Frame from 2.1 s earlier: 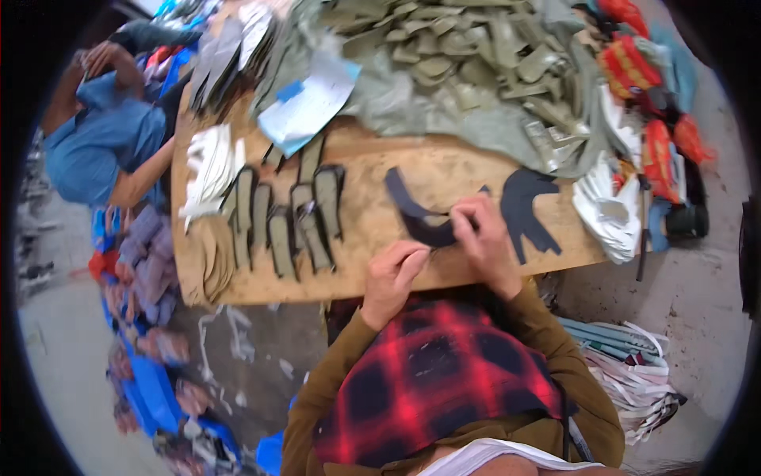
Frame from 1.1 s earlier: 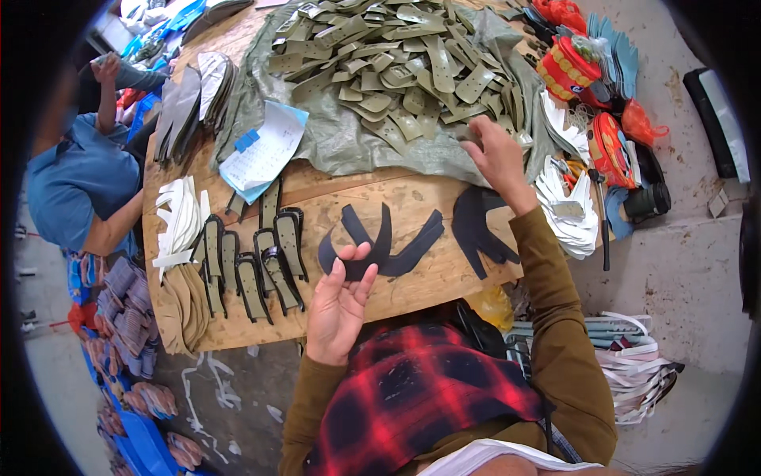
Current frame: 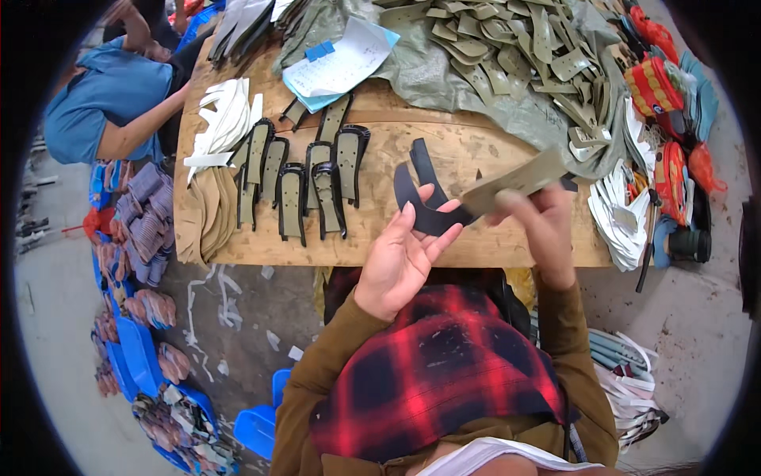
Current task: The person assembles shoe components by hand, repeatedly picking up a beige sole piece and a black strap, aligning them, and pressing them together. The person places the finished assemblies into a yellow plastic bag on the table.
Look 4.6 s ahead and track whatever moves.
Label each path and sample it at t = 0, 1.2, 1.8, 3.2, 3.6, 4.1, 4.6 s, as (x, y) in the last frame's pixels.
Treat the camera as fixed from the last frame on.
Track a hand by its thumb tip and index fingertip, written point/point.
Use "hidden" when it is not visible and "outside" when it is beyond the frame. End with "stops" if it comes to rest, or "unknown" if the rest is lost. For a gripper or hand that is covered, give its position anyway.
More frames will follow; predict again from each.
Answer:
black V-shaped strap: (432, 221) (436, 211) (440, 219) (426, 243) (444, 213) (429, 196) (443, 214)
beige perforated sole piece: (514, 183) (475, 211) (457, 241) (442, 245) (452, 236) (429, 239) (423, 248)
left hand: (405, 202)/(431, 189) (421, 203)/(448, 192) (427, 230)/(428, 222) (447, 199)/(448, 213) (442, 238)/(433, 243) (420, 227)/(433, 196) (420, 246)/(416, 234)
right hand: (502, 197)/(502, 182) (460, 229)/(466, 204) (465, 247)/(464, 234) (441, 267)/(434, 233) (451, 261)/(446, 237) (458, 240)/(460, 192) (445, 215)/(436, 209)

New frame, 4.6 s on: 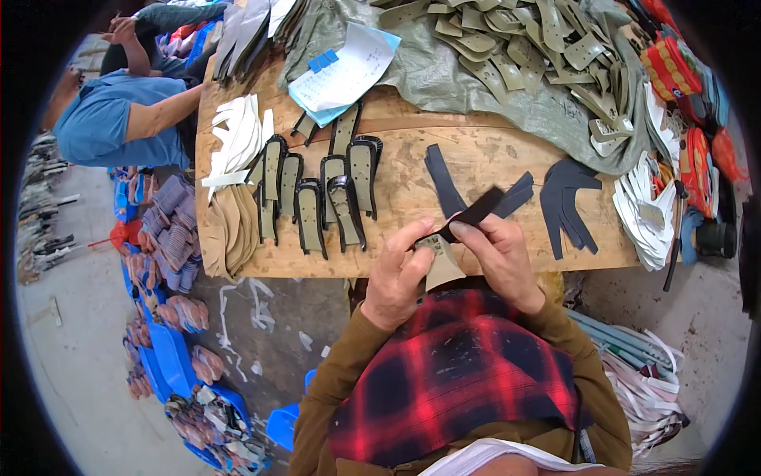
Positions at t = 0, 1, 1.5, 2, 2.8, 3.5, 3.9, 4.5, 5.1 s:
black V-shaped strap: (458, 226) (468, 242) (428, 250) (481, 284) (480, 316) (474, 296) (485, 252) (482, 216) (468, 242)
beige perforated sole piece: (439, 262) (455, 254) (445, 254) (462, 280) (475, 297) (465, 280) (475, 267) (468, 238) (456, 272)
left hand: (437, 260)/(430, 249) (439, 251)/(441, 243) (453, 257)/(455, 241) (455, 248)/(443, 253) (445, 297)/(442, 264) (456, 283)/(449, 261) (458, 273)/(460, 277) (450, 247)/(463, 238) (458, 262)/(478, 275)
right hand: (459, 228)/(450, 221) (485, 240)/(470, 236) (469, 242)/(454, 241) (476, 214)/(477, 243) (463, 285)/(470, 288) (465, 252)/(469, 247) (489, 227)/(485, 235) (470, 238)/(469, 197) (462, 245)/(456, 237)

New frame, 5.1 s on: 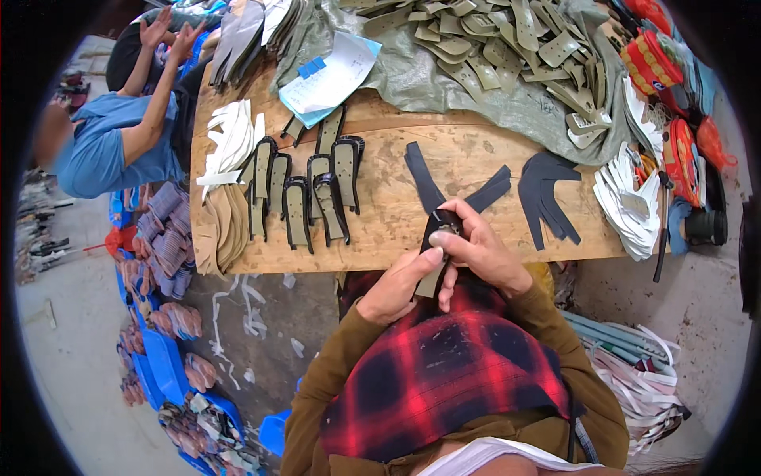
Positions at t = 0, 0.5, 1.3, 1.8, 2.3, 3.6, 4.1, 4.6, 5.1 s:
black V-shaped strap: (439, 223) (416, 212) (390, 164) stops
beige perforated sole piece: (434, 259) (415, 249) (383, 194) stops
black V-shaped strap: (446, 209) (446, 209) (452, 204) (468, 189) (436, 212) (412, 238) (410, 241) (401, 220) (427, 214)
beige perforated sole piece: (587, 124) (587, 124) (587, 124) (587, 124) (587, 121) (492, 196) (459, 223) (455, 249) (447, 262)
left hand: (435, 248)/(457, 263) (405, 234)/(437, 249) (442, 228)/(442, 221) (425, 181)/(445, 181) (406, 211)/(427, 205) (403, 218)/(436, 209) (410, 221)/(443, 211) (411, 218)/(441, 213) (415, 252)/(416, 236)
right hand: (438, 232)/(433, 226) (439, 245)/(426, 218) (465, 203)/(465, 200) (615, 120)/(627, 111) (598, 121)/(613, 124) (484, 214)/(491, 176) (450, 244)/(452, 212) (455, 259)/(461, 238) (458, 267)/(457, 253)

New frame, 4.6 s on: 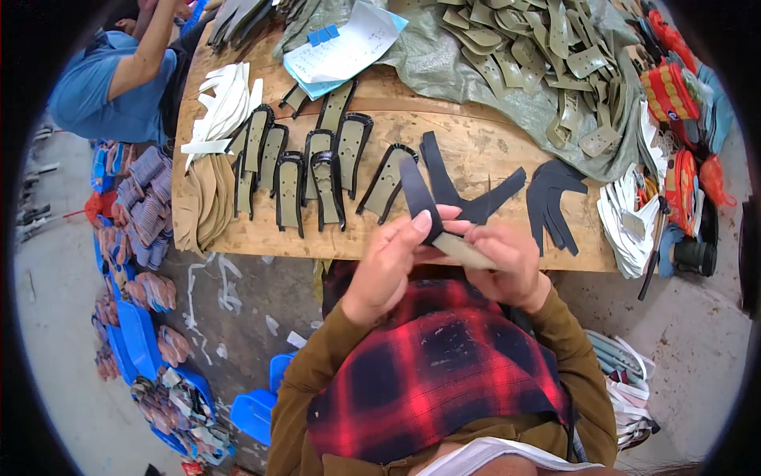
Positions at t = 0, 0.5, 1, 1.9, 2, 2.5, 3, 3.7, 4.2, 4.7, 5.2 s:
black V-shaped strap: (433, 226) (446, 235) (430, 246) (417, 251) (419, 246) (439, 218) (442, 220) (451, 223) (438, 223) (459, 254) (443, 226)
beige perforated sole piece: (464, 251) (455, 263) (450, 257) (436, 252) (436, 253) (440, 258) (420, 257) (436, 242) (423, 224) (445, 262) (434, 241)
left hand: (423, 214)/(453, 211) (423, 251)/(428, 235) (420, 264)/(432, 239) (433, 202)/(434, 224) (432, 194)/(436, 223) (436, 250)/(446, 216) (416, 250)/(413, 248) (419, 237)/(422, 231) (426, 237)/(423, 220) (448, 263)/(446, 250) (410, 191)/(420, 211)
right hand: (462, 261)/(475, 242) (465, 271)/(469, 259) (458, 265)/(463, 254) (435, 276)/(435, 239) (436, 274)/(433, 236) (446, 259)/(450, 210) (444, 221)/(434, 226) (458, 225)/(445, 223) (489, 210)/(469, 203) (461, 205)/(464, 225) (432, 229)/(445, 243)

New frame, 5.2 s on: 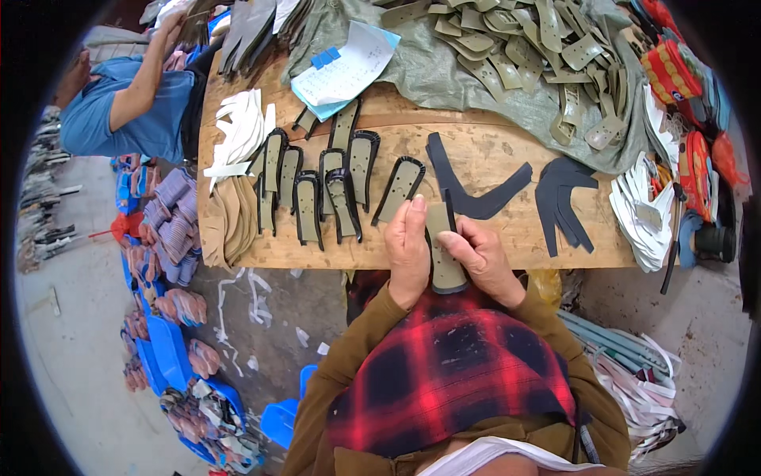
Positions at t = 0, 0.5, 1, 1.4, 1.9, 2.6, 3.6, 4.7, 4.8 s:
black V-shaped strap: (452, 232) (456, 283) (460, 270) (455, 253) (458, 247) (463, 194) (445, 226) (444, 212) (445, 212)
beige perforated sole piece: (444, 248) (477, 300) (466, 287) (463, 270) (468, 260) (453, 225) (439, 248) stops
left hand: (417, 201)/(428, 219) (453, 301)/(446, 284) (448, 275)/(441, 282) (446, 262)/(446, 268) (460, 267)/(457, 265) (450, 242)/(455, 224) (398, 221)/(478, 254) (401, 239)/(462, 249) (386, 224)/(462, 248)
right hand: (441, 236)/(455, 248) (467, 287)/(463, 272) (466, 264)/(473, 258) (465, 239)/(474, 237) (471, 218)/(477, 226) (455, 227)/(442, 190) (465, 208)/(459, 208) (452, 223)/(440, 203) (456, 217)/(441, 202)

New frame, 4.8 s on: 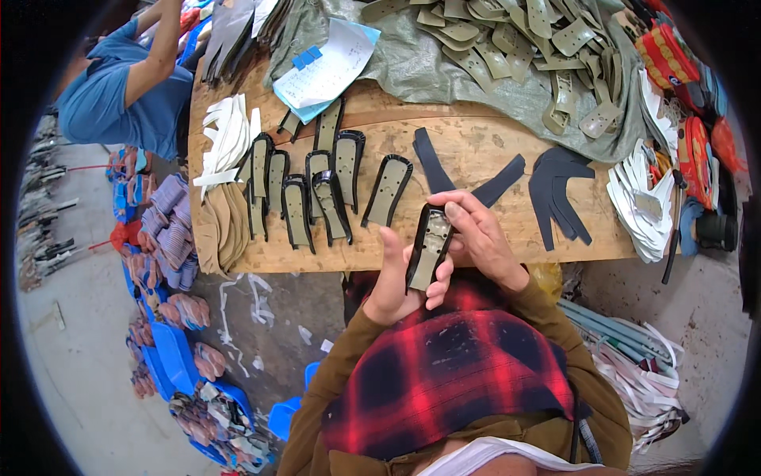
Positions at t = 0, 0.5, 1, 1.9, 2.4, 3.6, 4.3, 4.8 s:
black V-shaped strap: (397, 159) (397, 159) (397, 156) (295, 152) stops
beige perforated sole piece: (388, 192) (388, 192) (389, 182) (289, 177) stops
black V-shaped strap: (434, 211) (433, 223) (393, 160) (279, 148) stops
beige perforated sole piece: (429, 250) (434, 258) (386, 183) (275, 179) stops
black V-shaped strap: (459, 199) (459, 199) (459, 199) (465, 212) (460, 216) (416, 250) (410, 244) (411, 238)
beige perforated sole piece: (601, 118) (601, 118) (601, 118) (601, 118) (601, 118) (485, 213) (466, 215) (461, 213)
left hand: (374, 226)/(454, 247) (387, 229)/(451, 260) (406, 194)/(372, 169) (436, 228)/(432, 211) (435, 207)/(455, 208) (413, 220)/(447, 210) (412, 217)/(440, 199) (412, 216)/(439, 198)
right hand: (446, 215)/(431, 200) (443, 213)/(441, 210) (494, 224)/(486, 226) (478, 194)/(480, 188) (474, 228)/(474, 213) (482, 228)/(483, 194) (464, 230)/(463, 201) (462, 227)/(458, 198)

